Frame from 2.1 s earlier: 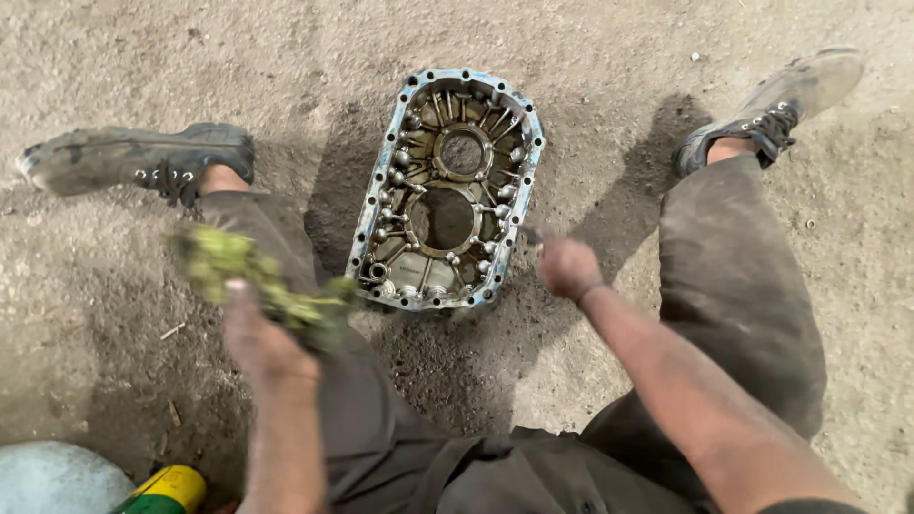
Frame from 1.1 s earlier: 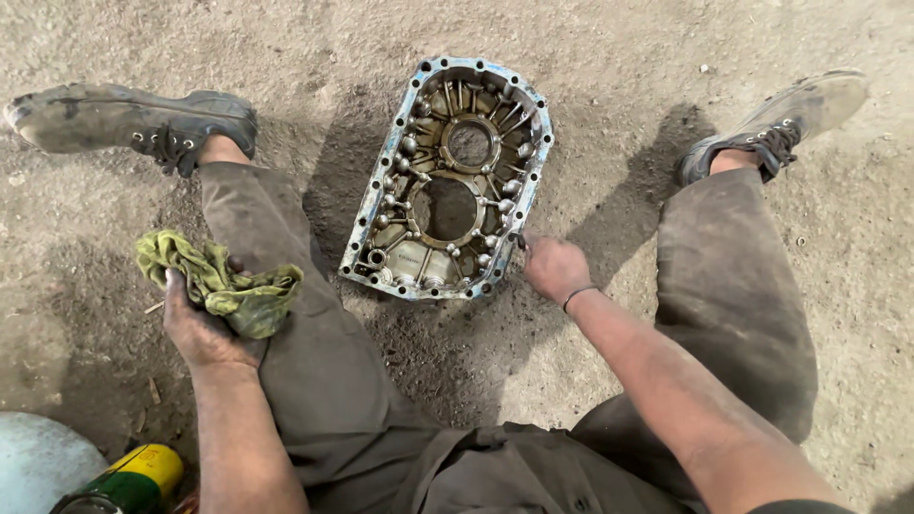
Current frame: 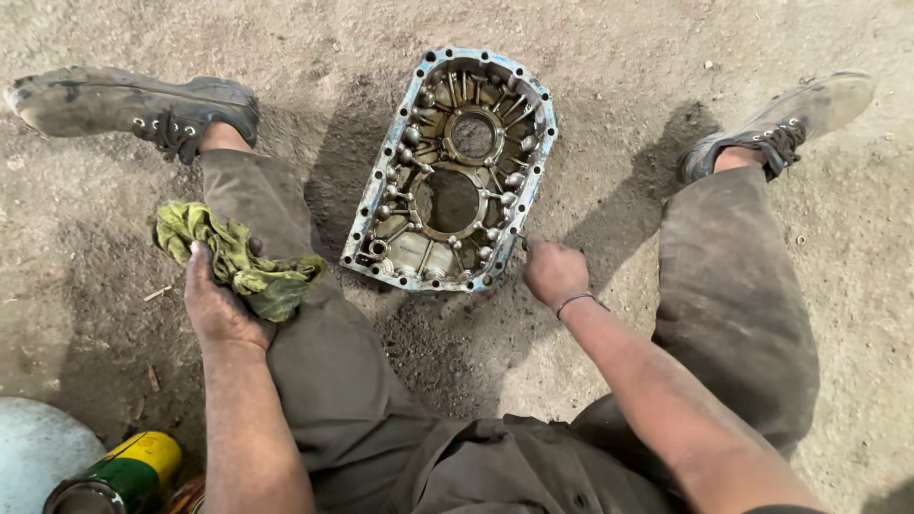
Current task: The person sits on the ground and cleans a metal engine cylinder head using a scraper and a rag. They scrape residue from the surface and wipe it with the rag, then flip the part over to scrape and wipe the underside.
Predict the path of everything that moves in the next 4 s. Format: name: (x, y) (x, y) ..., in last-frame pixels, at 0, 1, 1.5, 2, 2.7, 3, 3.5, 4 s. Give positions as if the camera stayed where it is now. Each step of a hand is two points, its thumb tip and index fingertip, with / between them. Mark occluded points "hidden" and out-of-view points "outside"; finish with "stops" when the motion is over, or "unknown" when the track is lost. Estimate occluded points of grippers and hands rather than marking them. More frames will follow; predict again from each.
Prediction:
yellow-green rag: (240, 261) (239, 266) (469, 269) (415, 257) (487, 367) stops
knife-like metal scraper: (526, 247) (521, 266) (508, 354) (489, 306) (536, 246) (527, 241) stops
left hand: (197, 247)/(217, 229) (210, 250)/(228, 234) (476, 291)/(469, 283) (427, 268)/(421, 268) (507, 216)/(496, 186) (500, 216)/(485, 217) (499, 209)/(488, 209) (495, 217)/(481, 224)
right hand: (535, 266)/(526, 264) (517, 270)/(517, 266) (472, 309)/(476, 323) (490, 313)/(492, 321) (533, 254)/(534, 253) stops

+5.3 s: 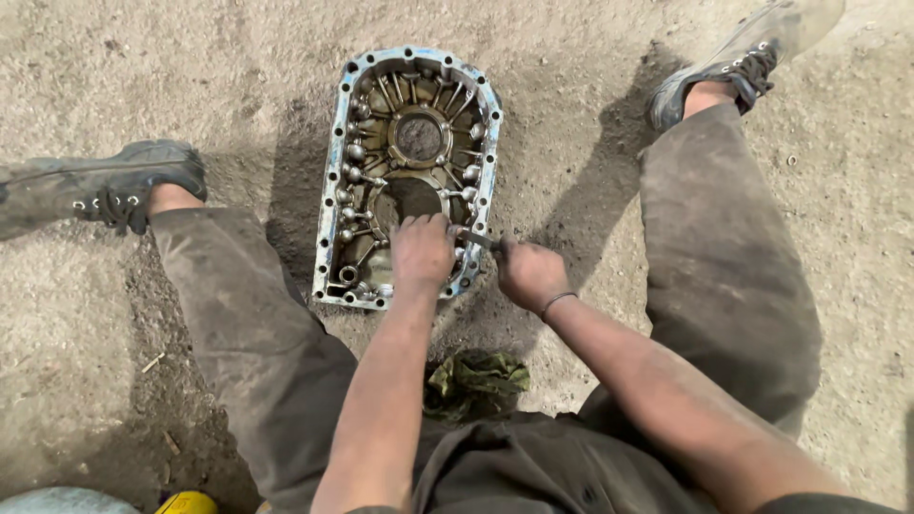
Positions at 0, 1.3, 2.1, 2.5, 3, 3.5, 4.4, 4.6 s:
knife-like metal scraper: (494, 246) (495, 243) (490, 254) (491, 256) (488, 248) (488, 251) (484, 253) (486, 279)
left hand: (452, 231)/(442, 229) (454, 227)/(443, 228) (456, 238)/(443, 240) (456, 241)/(445, 245) (449, 233)/(444, 232) (453, 232)/(443, 231) (449, 234)/(439, 236) (452, 262)/(439, 262)
right hand: (501, 253)/(508, 256) (504, 253)/(512, 260) (503, 257)/(511, 263) (503, 262)/(511, 262) (504, 257)/(511, 261) (499, 256)/(509, 260) (496, 261)/(505, 262) (498, 279)/(506, 278)

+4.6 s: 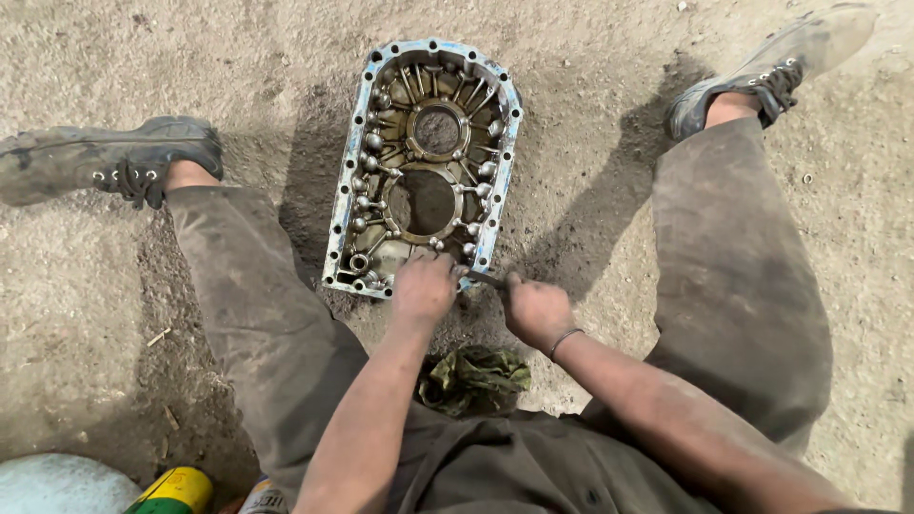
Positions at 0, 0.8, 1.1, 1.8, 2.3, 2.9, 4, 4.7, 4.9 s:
metal engine casing: (426, 168) (426, 168) (426, 168) (426, 168) (426, 168) (426, 168) (430, 184) (407, 129) (398, 144)
yellow-green rag: (474, 378) (474, 378) (474, 378) (482, 315) (469, 157) (523, 272) (468, 292) (404, 224) (372, 246)
knife-like metal scraper: (500, 284) (500, 287) (566, 250) (516, 258) (516, 258) hidden (594, 246) (614, 245) (614, 234)
left hand: (461, 266)/(448, 265) (458, 272)/(447, 269) (508, 305)/(482, 287) (483, 290)/(482, 284) (499, 317)/(490, 313) (444, 287)/(434, 281) (433, 285)/(447, 278) (328, 239)/(351, 218) (307, 241)/(323, 222)
right hand: (506, 286)/(513, 284) (502, 291)/(507, 291) (555, 251)/(564, 252) (490, 261)/(490, 283) (486, 142)/(507, 125) (523, 233)/(517, 237) (586, 266)/(602, 257) (606, 265)/(622, 262) (593, 257)/(612, 248)

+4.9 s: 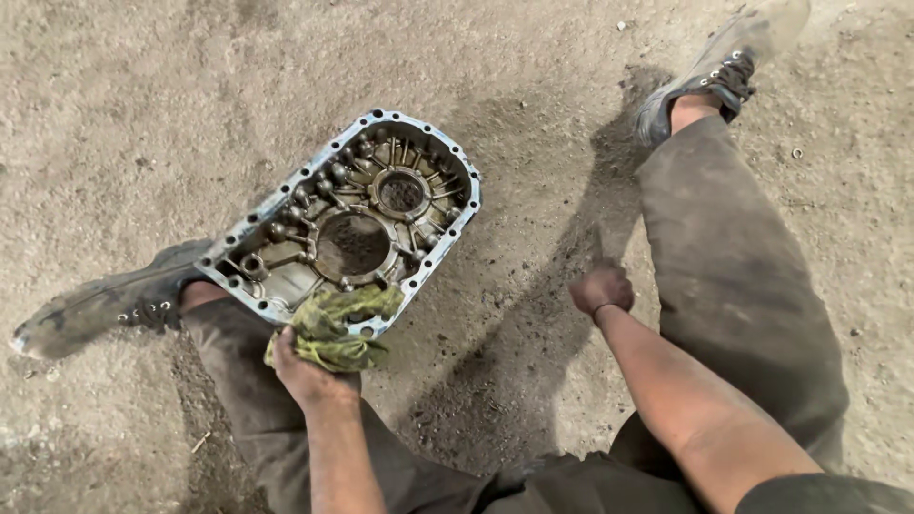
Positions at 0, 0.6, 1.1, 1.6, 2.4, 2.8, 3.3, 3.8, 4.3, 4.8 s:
metal engine casing: (351, 224) (324, 236) stops
yellow-green rag: (337, 326) (408, 314) (526, 261) (531, 233) (510, 278) (498, 303) (518, 332) (525, 301) (535, 346) (535, 346)
knife-like metal scraper: (598, 257) (616, 244) stops
dark gray sandpaper piece: hidden hidden hidden hidden hidden hidden hidden hidden outside (522, 480)
left hand: (287, 326)/(302, 304) (429, 323)/(428, 327) (448, 322)/(450, 324) (462, 310)/(458, 305) outside outside outside outside outside (487, 502)/(455, 460)
right hand: (585, 282)/(604, 270) (446, 329)/(450, 311) (518, 301)/(533, 292) (491, 301)/(497, 289) unknown

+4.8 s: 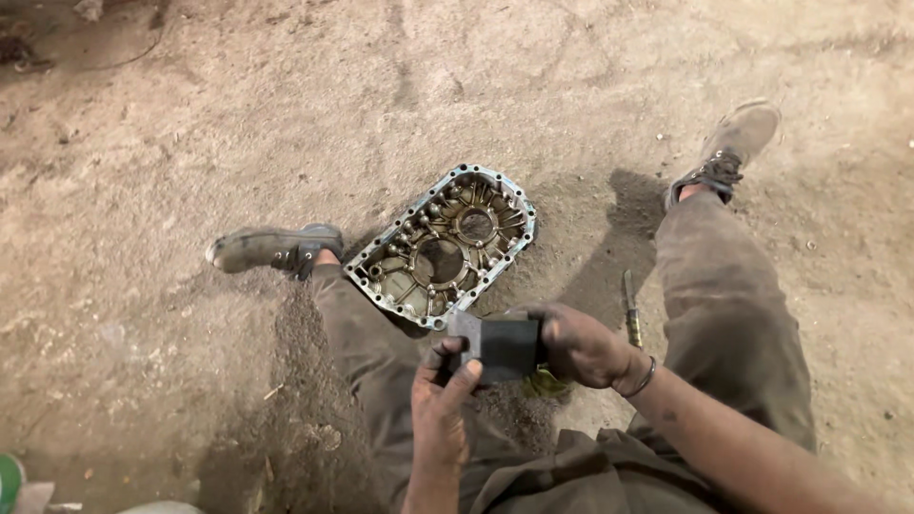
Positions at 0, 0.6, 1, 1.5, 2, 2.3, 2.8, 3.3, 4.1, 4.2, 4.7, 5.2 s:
metal engine casing: (447, 248) (447, 248) (447, 248) (447, 248) (462, 247) (482, 266) (475, 272) (465, 267) (465, 262) (461, 262) stops
yellow-green rag: (546, 383) (546, 383) (544, 334) (488, 316) (494, 306) (529, 320) (523, 409) (488, 371) (492, 379) (489, 384) (491, 380) (494, 395)
dark gray sandpaper piece: (496, 347) (537, 324) (567, 273) (559, 288) (559, 292) (570, 285) (526, 316) (533, 294) (545, 267) (546, 275) (526, 293) (501, 333)
left hand: (474, 368)/(460, 349) (531, 336)/(540, 338) (568, 377)/(569, 359) (492, 327)/(480, 317) (480, 307)/(479, 297) (518, 328)/(510, 310) (523, 384)/(521, 381) (477, 353)/(473, 346) (480, 358)/(472, 360) (478, 356)/(472, 357) (479, 360)/(473, 359) (481, 372)/(469, 367)
right hand: (542, 330)/(496, 328) (538, 324)/(541, 310) (562, 266)/(567, 264) (554, 285)/(560, 280) (555, 288)/(562, 285) (565, 281)/(573, 277) (526, 310)/(532, 299) (523, 297)/(531, 294) (542, 266)/(543, 266) (539, 270)/(545, 268) (514, 297)/(522, 288) (499, 321)/(509, 315)

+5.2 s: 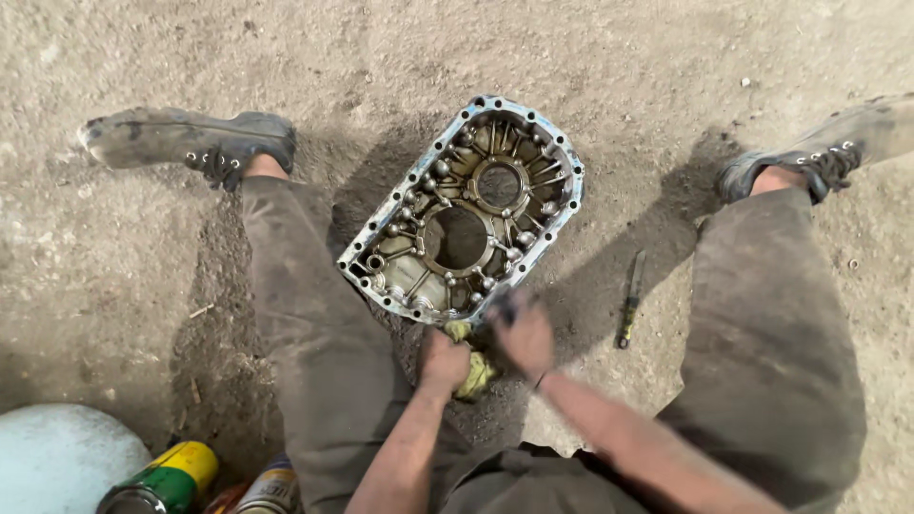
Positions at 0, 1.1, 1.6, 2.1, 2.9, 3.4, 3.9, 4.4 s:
metal engine casing: (467, 217) (465, 216) (466, 213) (520, 217) stops
yellow-green rag: (473, 364) (473, 361) (479, 353) (511, 350) (654, 334) outside (881, 308) (707, 206)
dark gray sandpaper piece: (500, 307) (560, 246) (569, 232) (616, 243) hidden hidden hidden hidden
left hand: (462, 340)/(448, 327) (466, 336)/(455, 326) (472, 331)/(465, 319) (510, 334)/(512, 324) (621, 338)/(635, 279) outside (262, 314)/(256, 287) outside/(262, 488)
right hand: (500, 293)/(514, 283) (543, 248)/(550, 243) (557, 228)/(571, 222) (610, 232)/(620, 224) (645, 321)/(646, 279) outside outside (766, 162)/(758, 101)

